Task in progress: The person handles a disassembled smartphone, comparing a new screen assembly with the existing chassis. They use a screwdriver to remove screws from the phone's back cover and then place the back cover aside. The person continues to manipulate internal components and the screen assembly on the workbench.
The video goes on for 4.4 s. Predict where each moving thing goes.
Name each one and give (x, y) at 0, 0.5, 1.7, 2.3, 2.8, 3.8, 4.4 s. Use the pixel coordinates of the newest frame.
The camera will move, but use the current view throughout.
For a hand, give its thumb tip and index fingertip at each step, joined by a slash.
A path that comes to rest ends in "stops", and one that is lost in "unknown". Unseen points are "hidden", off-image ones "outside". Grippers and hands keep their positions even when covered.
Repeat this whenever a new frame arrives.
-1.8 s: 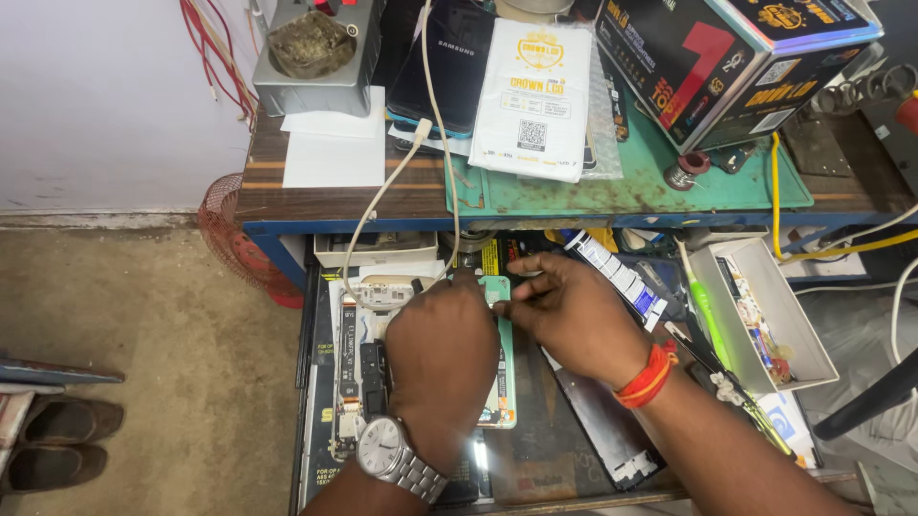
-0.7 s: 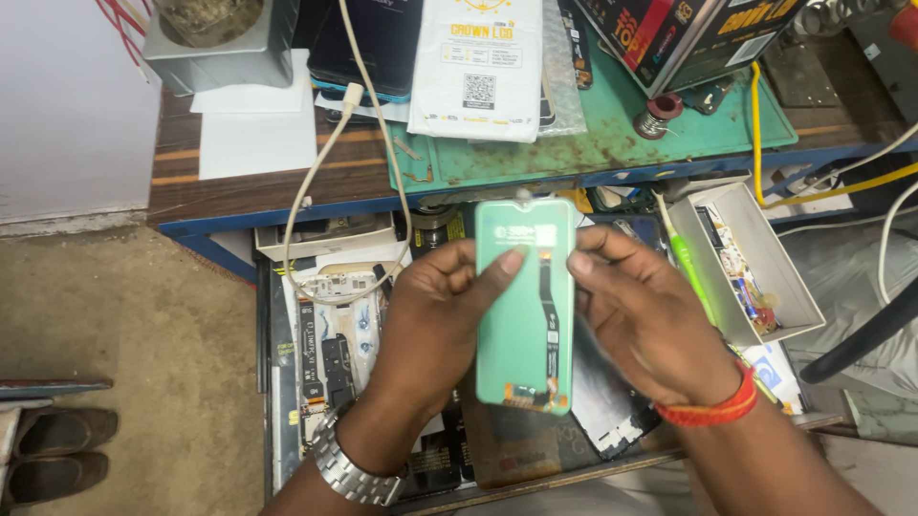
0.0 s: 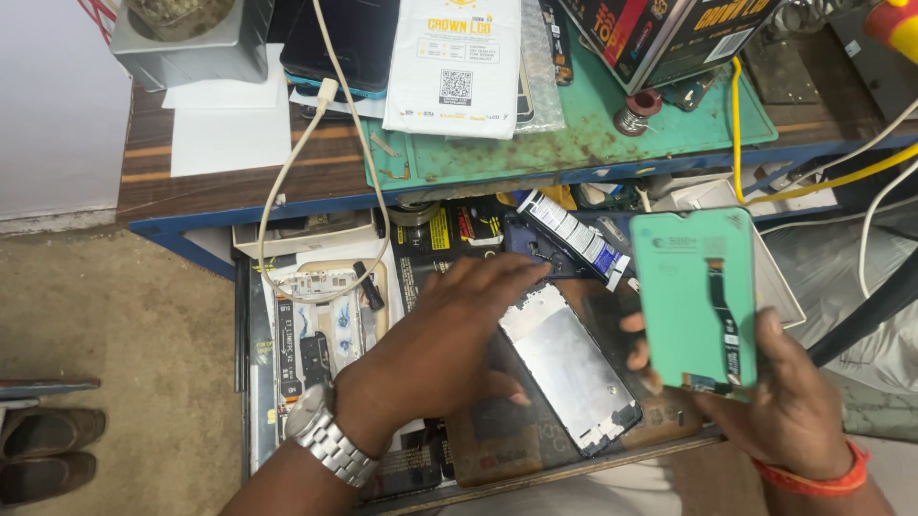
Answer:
green-backed replacement screen assembly: (697, 300) (726, 298) (682, 309) (662, 319) (631, 329) (624, 352) (606, 350)
phone chassis with silver plate and orange cable: (567, 367) (580, 370) (580, 376) (551, 338) (538, 312) (527, 293) (518, 294)
left hand: (511, 409)/(546, 267) (519, 389)/(569, 287) (517, 396)/(563, 291) (542, 392)/(547, 274) (514, 298)/(514, 204) (495, 295)/(492, 192) (511, 311)/(506, 200)
right hand: (767, 300)/(664, 276) (784, 334)/(699, 283) (723, 349)/(679, 279) (664, 363)/(678, 276) (630, 402)/(656, 302) (626, 426)/(642, 324) (604, 421)/(621, 321)

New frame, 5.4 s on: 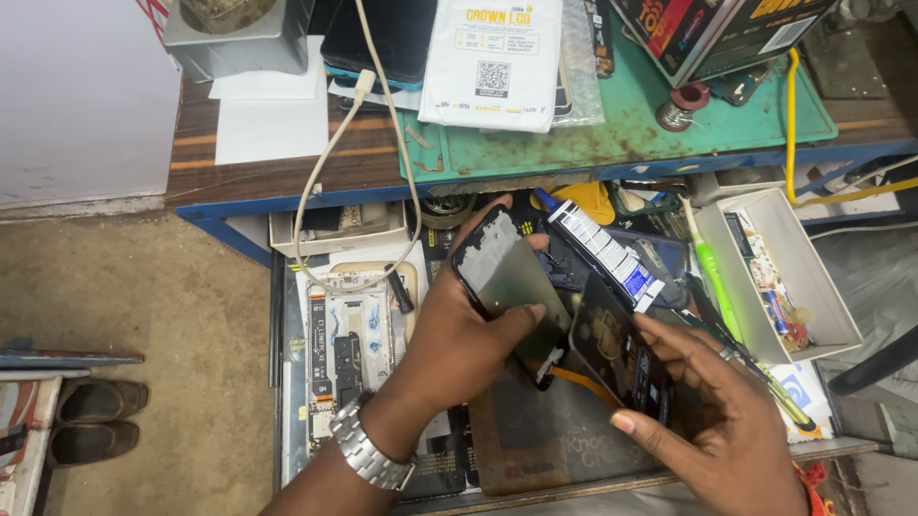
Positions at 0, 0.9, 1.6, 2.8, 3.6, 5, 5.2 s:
green-backed replacement screen assembly: (620, 351) (684, 358) (649, 379) (607, 346) (553, 322) (532, 315) (531, 315)
phone chassis with silver plate and orange cable: (512, 294) (501, 302) (512, 317) (508, 307) (501, 310) (528, 320) (527, 320)
left hand: (537, 311)/(508, 201) (515, 305)/(516, 278) (506, 303)/(503, 296) (512, 307)/(516, 263) (498, 274)/(502, 226) (503, 273)/(501, 218) (510, 282)/(500, 219)
right hand: (623, 418)/(647, 328) (677, 420)/(659, 322) (650, 427)/(644, 338) (596, 414)/(608, 328) (546, 377)/(595, 283) (610, 349)/(597, 326) (605, 353)/(595, 322)

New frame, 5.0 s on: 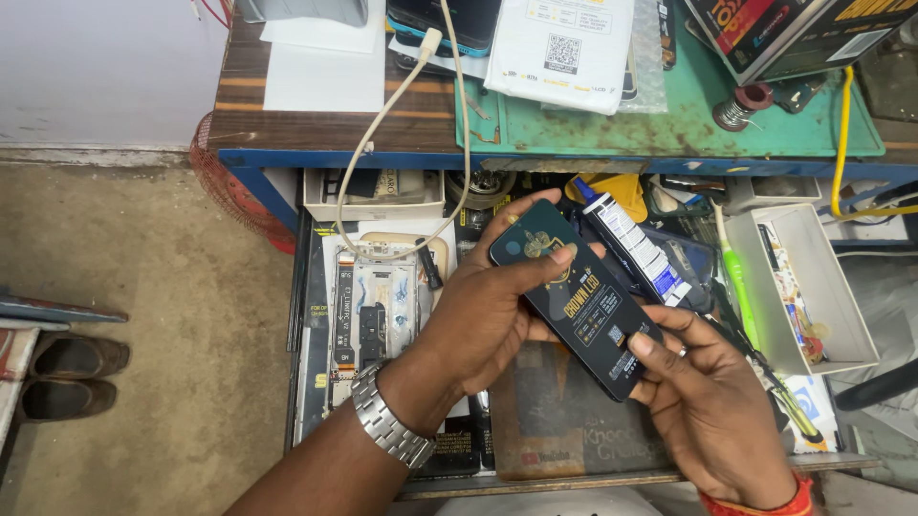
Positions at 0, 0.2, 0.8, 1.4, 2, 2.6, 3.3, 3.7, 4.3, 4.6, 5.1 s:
green-backed replacement screen assembly: (577, 298) (576, 298) (591, 299) (611, 314) (619, 314) (622, 321) hidden hidden hidden hidden hidden
phone chassis with silver plate and orange cable: (572, 302) (571, 302) (587, 303) (608, 318) (616, 318) (619, 325) (628, 342) (669, 314) (670, 324) (627, 346) (619, 353)
left hand: (565, 249)/(558, 194) (570, 259)/(558, 195) (590, 272)/(581, 193) (614, 295)/(611, 198) (617, 288)/(615, 240) (607, 274)/(626, 244) (586, 389)/(613, 353) (571, 348)/(615, 316) (571, 365)/(620, 322) (590, 409)/(602, 368) (591, 418)/(596, 380)
right hand: (650, 340)/(636, 316) (644, 344)/(634, 313) (661, 351)/(654, 318) (670, 359)/(662, 333) (674, 360)/(668, 333) (682, 369)/(680, 340) (672, 389)/(686, 366) (630, 382)/(633, 351) (640, 388)/(653, 384) (733, 371)/(738, 348) (683, 368)/(660, 337)

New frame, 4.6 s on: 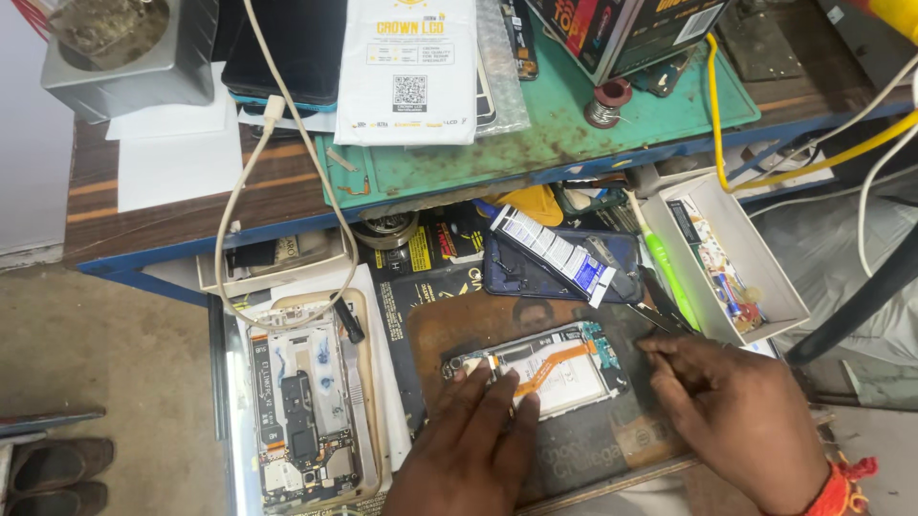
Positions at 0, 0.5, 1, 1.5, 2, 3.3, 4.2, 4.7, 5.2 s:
left hand: (516, 445)/(522, 398) (516, 455)/(516, 413) (513, 467)/(485, 418) (498, 466)/(476, 427) (493, 472)/(473, 428) (483, 482)/(468, 420) (487, 477)/(474, 423) (481, 483)/(473, 426) (484, 485)/(469, 427)
right hand: (651, 369)/(653, 345) (593, 384)/(561, 360) (547, 401)/(502, 376) (536, 407)/(490, 379) (540, 406)/(489, 378) (523, 450)/(489, 423) (490, 404)/(467, 390) (483, 403)/(474, 392) (485, 400)/(474, 383)

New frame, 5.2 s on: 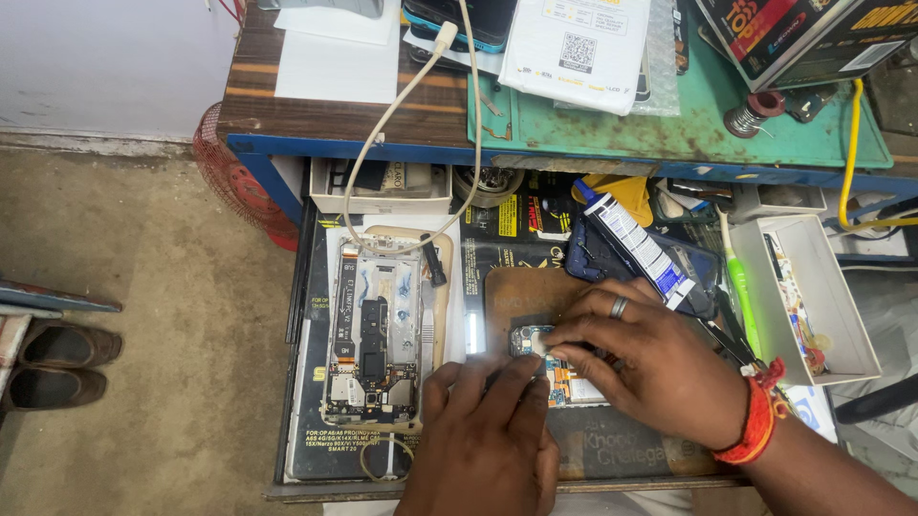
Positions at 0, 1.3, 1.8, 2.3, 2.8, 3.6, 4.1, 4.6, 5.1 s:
phone chassis with silver plate and orange cable: (568, 370) (568, 370) (568, 370) (568, 370) (568, 370) (568, 370) (594, 351) stops
white and blue glue tube: (638, 249) (634, 242) (619, 205) (540, 217) stops
small grey speaker module: hidden hidden hidden hidden (691, 249) (672, 264) (664, 266) (704, 360) (679, 365)
left hand: (541, 443)/(537, 385) (563, 438)/(558, 387) (619, 425)/(602, 371) (615, 422)/(605, 366) (598, 417)/(602, 372) (614, 406)/(596, 378) (626, 402)/(651, 357) (619, 409)/(654, 352) (623, 395)/(644, 348)
right hand: (562, 363)/(555, 344) (629, 277)/(646, 240) (625, 218)/(644, 202) (585, 194)/(597, 198) (647, 308)/(638, 293) (695, 279)/(707, 262) (678, 279)/(685, 274) (708, 387)/(701, 318) (686, 389)/(672, 333)

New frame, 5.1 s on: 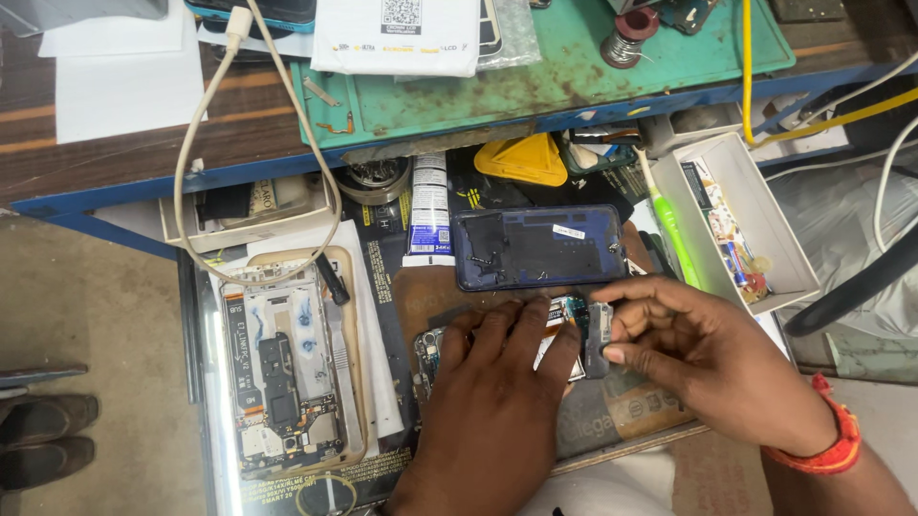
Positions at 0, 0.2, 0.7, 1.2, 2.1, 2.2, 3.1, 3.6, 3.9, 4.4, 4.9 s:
black and yellow screwdriver: hidden hidden hidden hidden hidden hidden hidden hidden (704, 323) (717, 299) (682, 330)
left hand: (544, 385)/(560, 328) (553, 388)/(556, 333) (558, 390)/(556, 318) (534, 387)/(560, 320) (567, 387)/(570, 334) (574, 374)/(574, 327) (593, 365)/(586, 322) (593, 366)/(583, 319) stops
right hand: (615, 359)/(592, 302) (606, 352)/(578, 295) (602, 356)/(564, 293) (601, 374)/(564, 287) (600, 383)/(571, 288) (599, 386)/(574, 284) (713, 310)/(727, 302) (721, 332)/(727, 335) (710, 323)/(730, 332) (724, 281)/(717, 264) (654, 335)/(671, 320)

